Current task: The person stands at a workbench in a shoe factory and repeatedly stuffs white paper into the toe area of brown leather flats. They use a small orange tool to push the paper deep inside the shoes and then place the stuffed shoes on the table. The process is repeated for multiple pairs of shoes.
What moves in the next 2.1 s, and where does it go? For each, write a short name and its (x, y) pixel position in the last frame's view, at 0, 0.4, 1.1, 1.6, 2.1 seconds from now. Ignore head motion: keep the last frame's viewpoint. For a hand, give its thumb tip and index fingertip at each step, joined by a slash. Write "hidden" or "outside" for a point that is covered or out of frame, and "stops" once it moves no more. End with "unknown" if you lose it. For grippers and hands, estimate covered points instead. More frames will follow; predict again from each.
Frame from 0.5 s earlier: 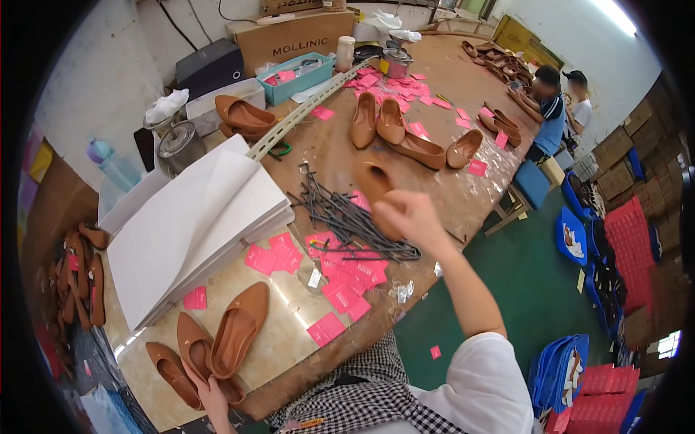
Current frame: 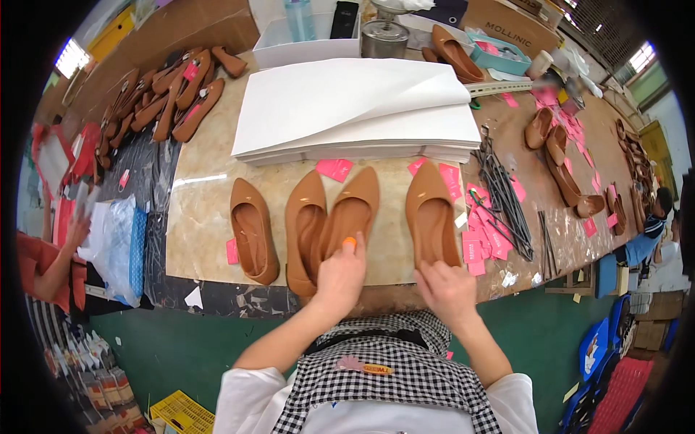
brown pointed flat shoe: (432, 217) (406, 222) (401, 224) (399, 207) (399, 218)
white paper sheet: (353, 100) (353, 100) (350, 100) (414, 285) (405, 247)
left hand: (354, 264)/(355, 235) (285, 242)/(270, 218) (338, 105)/(337, 85) (401, 273)/(403, 250) (425, 286)/(412, 282)
right hand: (417, 272)/(421, 264) (395, 270)/(402, 256) (414, 241)/(421, 218) (410, 259)/(395, 240) (417, 246)/(410, 228)

